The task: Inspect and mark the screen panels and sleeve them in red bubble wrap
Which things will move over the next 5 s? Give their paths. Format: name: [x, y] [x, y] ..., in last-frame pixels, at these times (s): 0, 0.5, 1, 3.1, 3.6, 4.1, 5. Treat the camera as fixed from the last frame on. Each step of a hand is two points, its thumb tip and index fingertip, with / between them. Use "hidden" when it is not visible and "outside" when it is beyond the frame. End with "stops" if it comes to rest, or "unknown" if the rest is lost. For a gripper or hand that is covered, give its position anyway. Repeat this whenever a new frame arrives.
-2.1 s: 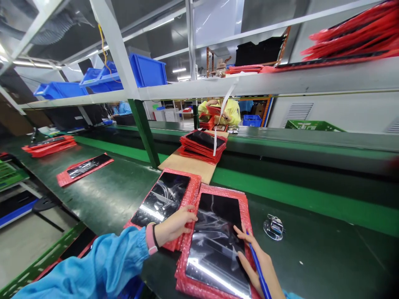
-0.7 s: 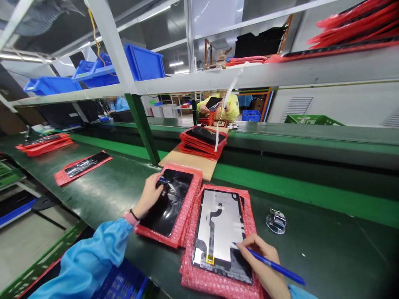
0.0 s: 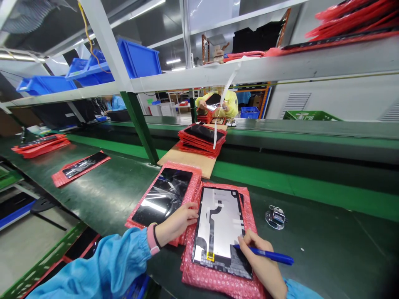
blue pen: [267, 254] [276, 255] [333, 219] hidden [284, 210] [297, 218] [346, 241]
black screen panel: [221, 230] [222, 226] [235, 193] [275, 182] [220, 157] [223, 161] [227, 189]
left hand: [198, 218]/[199, 206] [214, 216]/[216, 200] [219, 177]/[218, 164] [218, 161]/[217, 163] [188, 161]/[191, 161] [181, 156]/[182, 155] [185, 159]/[187, 164]
right hand: [238, 236]/[249, 252] [248, 229]/[246, 231] [283, 190]/[269, 187] unknown

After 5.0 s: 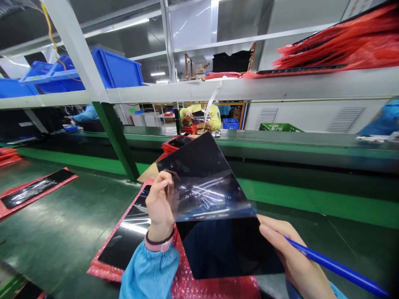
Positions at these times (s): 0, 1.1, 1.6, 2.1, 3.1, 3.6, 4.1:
blue pen: [340, 269] [278, 258] [300, 239] [319, 223] hidden hidden hidden
black screen panel: [215, 212] [224, 214] [248, 221] [251, 233] [231, 238] stops
left hand: [167, 179]/[170, 186] [195, 198]/[205, 198] [209, 214]/[197, 190] [235, 245]/[185, 208] [206, 201]/[217, 176] [199, 183]/[210, 168] [200, 184]/[210, 169]
right hand: [262, 224]/[250, 218] [242, 242]/[248, 229] unknown

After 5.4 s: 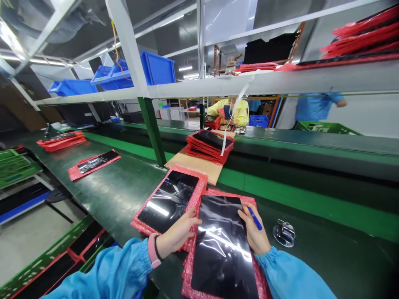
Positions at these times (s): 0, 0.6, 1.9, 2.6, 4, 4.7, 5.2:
blue pen: [255, 219] [276, 231] [276, 272] [268, 258] [354, 238] [326, 234] [302, 224]
black screen panel: [223, 245] [224, 242] [172, 196] stops
black screen panel: hidden hidden [223, 240] [224, 239] [249, 188] [248, 175] [250, 176]
red bubble wrap sleeve: [223, 248] [223, 244] [172, 197] stops
left hand: [202, 222]/[200, 209] [215, 212]/[213, 190] [207, 224]/[211, 212] [212, 218]/[211, 207] [230, 171]/[229, 159] [228, 184]/[228, 180] [230, 187]/[230, 184]
right hand: [242, 206]/[243, 204] [259, 212]/[262, 208] [242, 242]/[244, 254] [237, 243]/[248, 261] [288, 196]/[284, 188] [280, 192]/[280, 193] [279, 191]/[280, 194]

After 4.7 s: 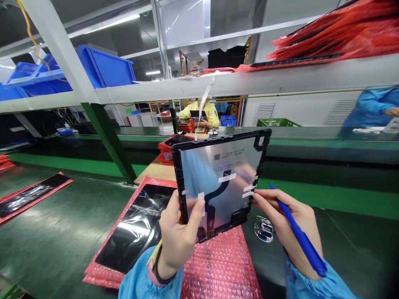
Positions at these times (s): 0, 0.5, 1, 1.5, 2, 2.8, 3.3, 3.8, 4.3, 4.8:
blue pen: [299, 233] [277, 227] [275, 230] [280, 229] [293, 229] [313, 216] [308, 227] [288, 238] [268, 249] [321, 258]
black screen panel: [221, 183] [223, 183] [215, 182] [217, 184] [216, 184] [242, 202] [244, 195] [242, 198] [204, 178] [206, 200]
left hand: [200, 200]/[199, 196] [203, 203]/[202, 199] [198, 198]/[195, 191] [199, 198]/[197, 194] [200, 195]/[195, 189] [217, 210]/[235, 203] [228, 225]/[237, 230] [185, 179]/[184, 180] [155, 178]/[156, 177] [154, 180]/[155, 181]
right hand: [253, 195]/[253, 195] [252, 193]/[253, 196] [252, 195]/[253, 194] [256, 194]/[256, 192] [255, 192]/[258, 196] [292, 191]/[248, 185] [275, 209]/[255, 188] unknown

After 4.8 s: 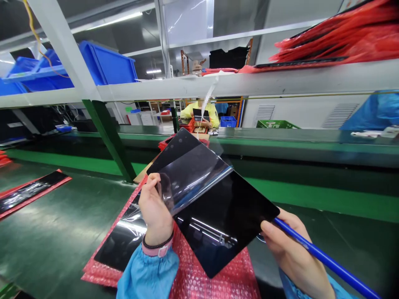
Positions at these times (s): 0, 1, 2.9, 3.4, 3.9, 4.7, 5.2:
blue pen: [324, 258] [283, 254] [316, 213] [309, 199] [312, 207] [287, 229] [286, 231]
black screen panel: [209, 199] [220, 221] [247, 236] [248, 239] [249, 243] [222, 261] [211, 268]
left hand: [156, 179]/[157, 180] [169, 192]/[178, 195] [227, 239]/[224, 197] [206, 201]/[213, 174] [206, 197]/[211, 171] unknown
right hand: [259, 217]/[249, 210] [236, 228]/[237, 197] [287, 210]/[304, 202] [286, 198]/[307, 193] [278, 190]/[293, 184] [268, 216]/[266, 210] [268, 221]/[267, 211]

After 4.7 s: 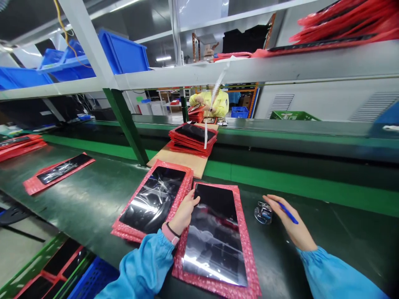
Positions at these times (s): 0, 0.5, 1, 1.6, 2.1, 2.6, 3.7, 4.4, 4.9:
blue pen: [287, 213] [286, 215] [243, 264] [260, 256] [268, 255] [263, 256] [322, 264] [337, 213] [344, 222]
black screen panel: [223, 228] [213, 235] [211, 235] [197, 216] [155, 199] stops
black screen panel: hidden hidden hidden [219, 236] [219, 236] [219, 236] [225, 217] [254, 182] [253, 178]
red bubble wrap sleeve: [218, 238] [218, 238] [212, 240] [196, 223] [156, 202] stops
right hand: [270, 201]/[269, 196] [269, 205]/[270, 198] [229, 247]/[224, 233] [242, 241]/[239, 229] [257, 235]/[244, 226] [233, 242]/[247, 256] [281, 222]/[268, 226] [323, 191]/[266, 175] unknown

